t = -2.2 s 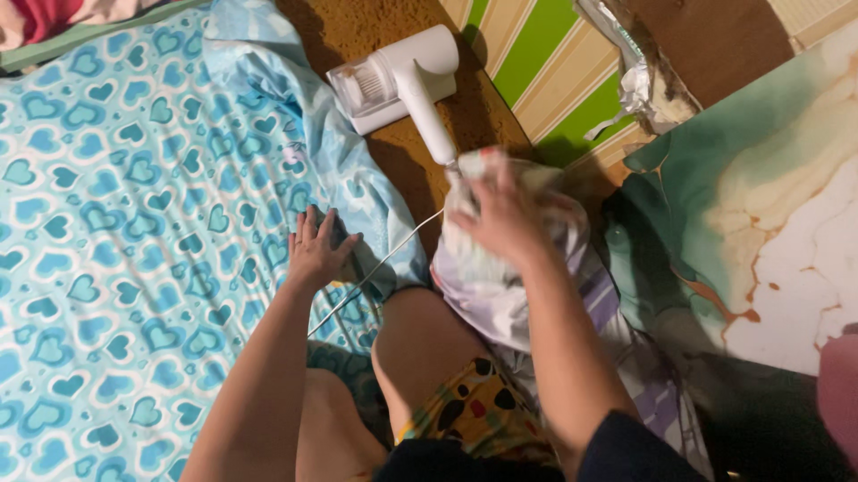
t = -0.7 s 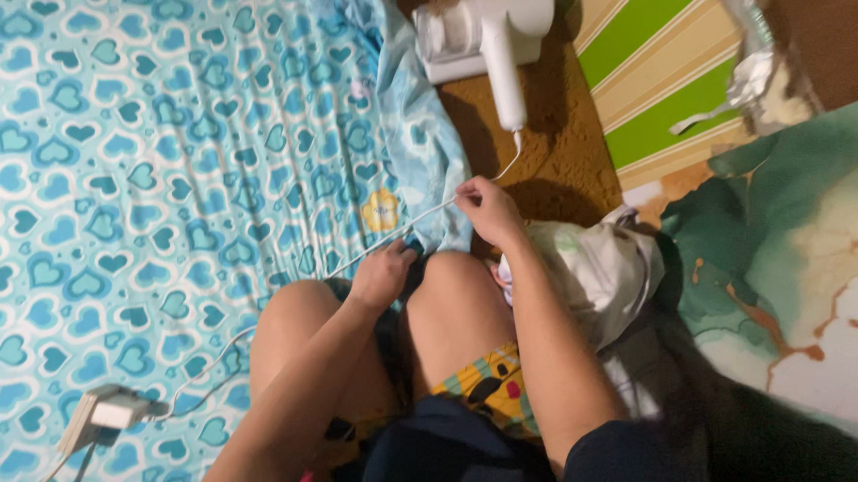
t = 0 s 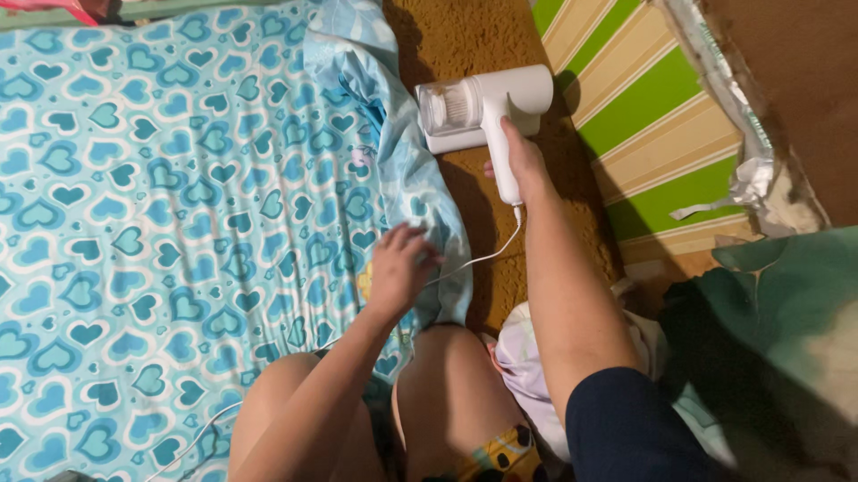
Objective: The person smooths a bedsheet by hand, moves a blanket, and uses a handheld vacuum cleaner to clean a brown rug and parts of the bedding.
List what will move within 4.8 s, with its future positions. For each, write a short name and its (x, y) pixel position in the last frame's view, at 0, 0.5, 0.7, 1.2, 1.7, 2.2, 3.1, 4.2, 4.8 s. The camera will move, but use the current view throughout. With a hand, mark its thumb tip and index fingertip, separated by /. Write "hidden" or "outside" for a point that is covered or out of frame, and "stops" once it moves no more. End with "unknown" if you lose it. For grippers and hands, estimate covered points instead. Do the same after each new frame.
white handheld vacuum cleaner: (491, 110) (515, 110) (523, 168) (505, 122) (510, 196) (490, 133) (510, 153) (571, 196) (570, 187)
left hand: (439, 258)/(431, 250) (433, 226)/(427, 213) (428, 221)/(422, 212) (427, 223)/(419, 217) (421, 221)/(412, 218) (423, 237)/(415, 232) (419, 227)/(409, 227) (421, 234)/(409, 235) (420, 237)/(406, 238)
right hand: (505, 119)/(491, 144) (512, 142)/(524, 151) (517, 213)/(530, 210) (503, 150)/(508, 165) (508, 234)/(512, 246) (488, 163)/(499, 176) (507, 185)/(519, 197) (559, 250)/(588, 229) (555, 232)/(583, 215)

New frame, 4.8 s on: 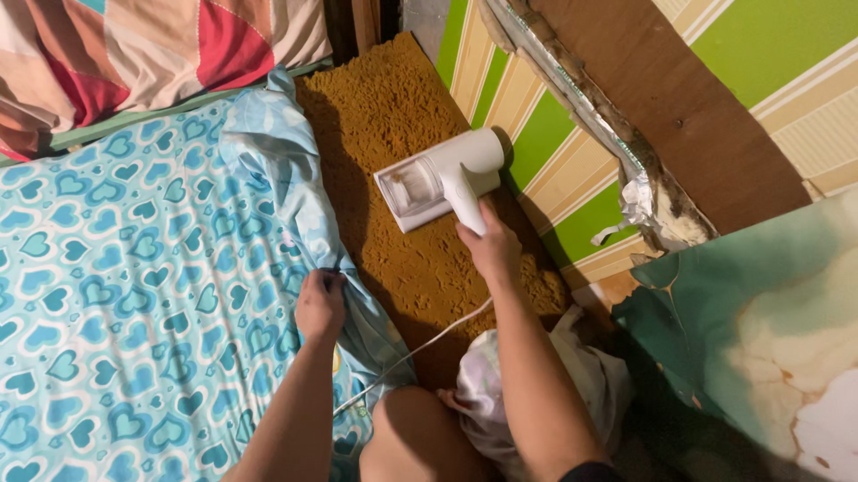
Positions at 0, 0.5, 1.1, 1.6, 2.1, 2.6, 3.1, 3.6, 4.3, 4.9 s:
white handheld vacuum cleaner: (446, 179) (462, 204) (474, 236) (450, 192) (445, 217) (418, 241) (373, 199) (426, 231) (291, 221) (285, 231)
left hand: (342, 276)/(332, 281) (341, 274)/(331, 274) (333, 273)/(324, 276) (335, 273)/(325, 275) (334, 273)/(325, 277) (339, 272)/(330, 274) (334, 274)/(324, 278) (294, 320)/(286, 317) (293, 334)/(281, 330) (295, 340)/(284, 337)
right hand: (459, 225)/(483, 199) (475, 251)/(498, 225) (487, 284)/(508, 256) (459, 237)/(480, 212) (456, 267)/(478, 243) (435, 295)/(459, 265) (389, 236)/(408, 218) (442, 280)/(463, 273) (317, 264)/(340, 248) (306, 235)/(322, 255)

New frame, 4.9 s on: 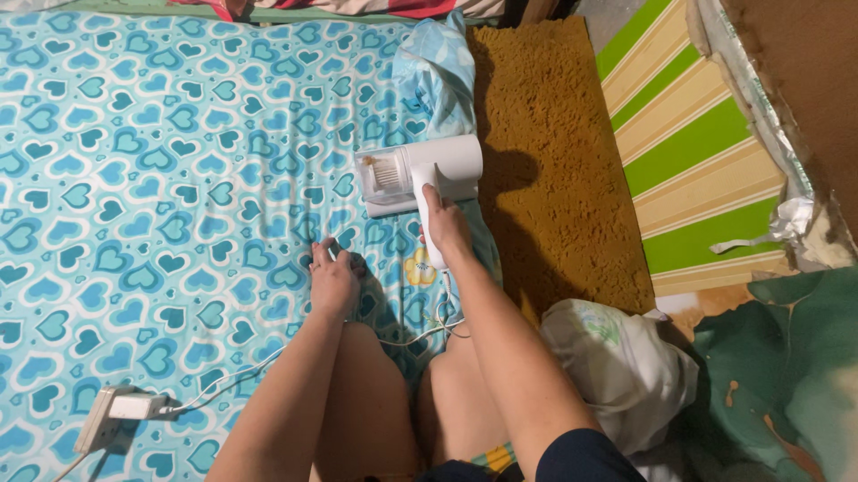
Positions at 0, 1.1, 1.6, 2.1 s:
white handheld vacuum cleaner: (424, 175) (259, 196) (221, 317) hidden
left hand: (359, 270)/(349, 263) (286, 309)/(282, 305) outside outside
right hand: (428, 184)/(425, 208) (300, 253)/(302, 234) outside outside

